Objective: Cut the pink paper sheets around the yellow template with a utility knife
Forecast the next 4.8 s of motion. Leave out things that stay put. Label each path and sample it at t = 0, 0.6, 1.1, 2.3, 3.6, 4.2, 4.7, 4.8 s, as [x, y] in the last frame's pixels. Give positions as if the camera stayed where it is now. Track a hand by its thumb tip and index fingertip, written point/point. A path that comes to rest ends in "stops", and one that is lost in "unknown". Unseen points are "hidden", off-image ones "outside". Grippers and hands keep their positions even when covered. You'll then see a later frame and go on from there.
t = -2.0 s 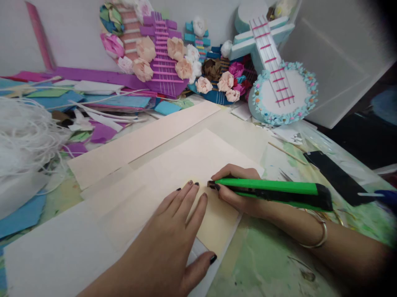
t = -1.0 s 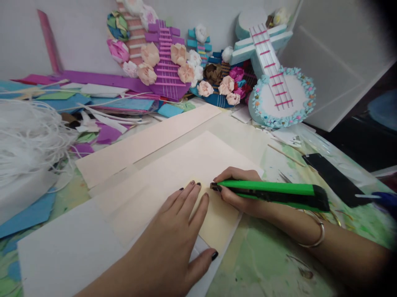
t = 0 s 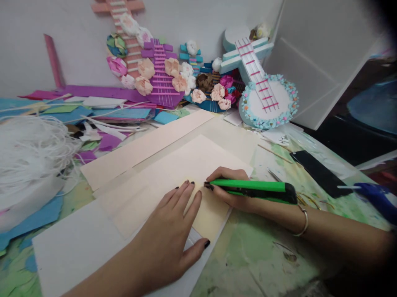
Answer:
green and black utility knife: [252, 188] [254, 190] [255, 191] [261, 193] [266, 199] [267, 198] stops
right hand: [214, 187]/[208, 185] [214, 188]/[209, 184] [216, 188]/[211, 185] [218, 189]/[214, 186] [222, 192]/[216, 191] stops

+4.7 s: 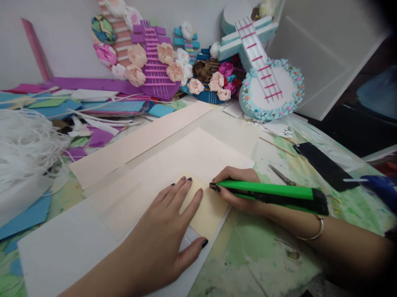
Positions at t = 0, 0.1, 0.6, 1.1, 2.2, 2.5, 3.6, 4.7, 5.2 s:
green and black utility knife: [270, 194] [271, 192] [272, 192] [274, 192] [276, 189] [278, 188] [279, 187] [285, 190] [285, 189]
right hand: [221, 189]/[217, 188] [222, 189]/[217, 188] [223, 189]/[217, 189] [224, 189]/[218, 189] [225, 191]/[219, 190] [226, 190]/[220, 189] [227, 192]/[222, 190] [229, 195]/[224, 193] [227, 196]/[224, 193]

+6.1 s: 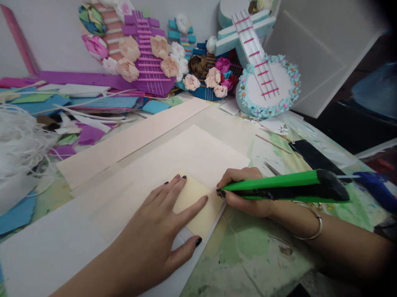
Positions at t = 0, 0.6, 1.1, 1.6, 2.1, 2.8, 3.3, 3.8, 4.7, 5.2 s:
green and black utility knife: [282, 186] [282, 187] [281, 188] [285, 187] [285, 187] [287, 185] [282, 185] [284, 183] [291, 164] [197, 147]
left hand: [191, 231]/[208, 200] [191, 231]/[208, 200] [191, 230]/[208, 200] [191, 231]/[208, 200] [191, 230]/[208, 199] [191, 230]/[208, 200] [191, 230]/[208, 199] [191, 230]/[208, 199] [191, 232]/[207, 198] [193, 239]/[205, 198]
right hand: [223, 195]/[220, 192] [223, 196]/[220, 193] [223, 197]/[221, 193] [225, 197]/[223, 194] [225, 199]/[224, 196] [226, 200]/[225, 196] [224, 201]/[224, 197] [226, 201]/[226, 198] [232, 164]/[228, 164] [168, 170]/[169, 160]

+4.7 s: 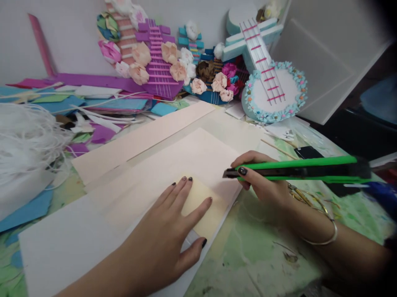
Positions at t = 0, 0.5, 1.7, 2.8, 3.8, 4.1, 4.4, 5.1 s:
green and black utility knife: [298, 170] [206, 150] [191, 157] [191, 157] [192, 157] [191, 156] stops
left hand: [195, 233]/[212, 200] [197, 240]/[211, 200] [207, 241]/[210, 197] stops
right hand: [239, 168]/[234, 168] [178, 171]/[178, 161] [174, 172]/[175, 171] [175, 175]/[175, 173] [176, 175]/[175, 173] [175, 174]/[175, 171] [175, 175]/[177, 171] [178, 171]/[179, 169]

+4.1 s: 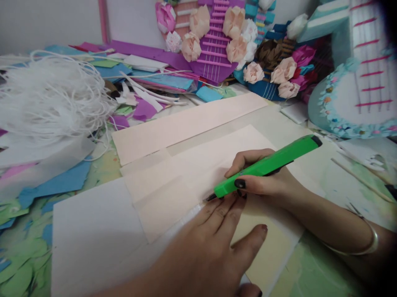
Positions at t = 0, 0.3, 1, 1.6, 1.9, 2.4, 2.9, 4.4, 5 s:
green and black utility knife: [264, 167] [266, 167] [266, 163] [266, 161] [265, 161] [268, 161] [268, 159] [274, 156] [274, 155]
right hand: [232, 186]/[231, 180] [233, 187]/[232, 181] [237, 182]/[234, 178] [237, 178]/[234, 177] [238, 173]/[237, 176] [237, 174]/[238, 177] [240, 169]/[240, 174] [243, 167]/[246, 173] [244, 166]/[245, 170]

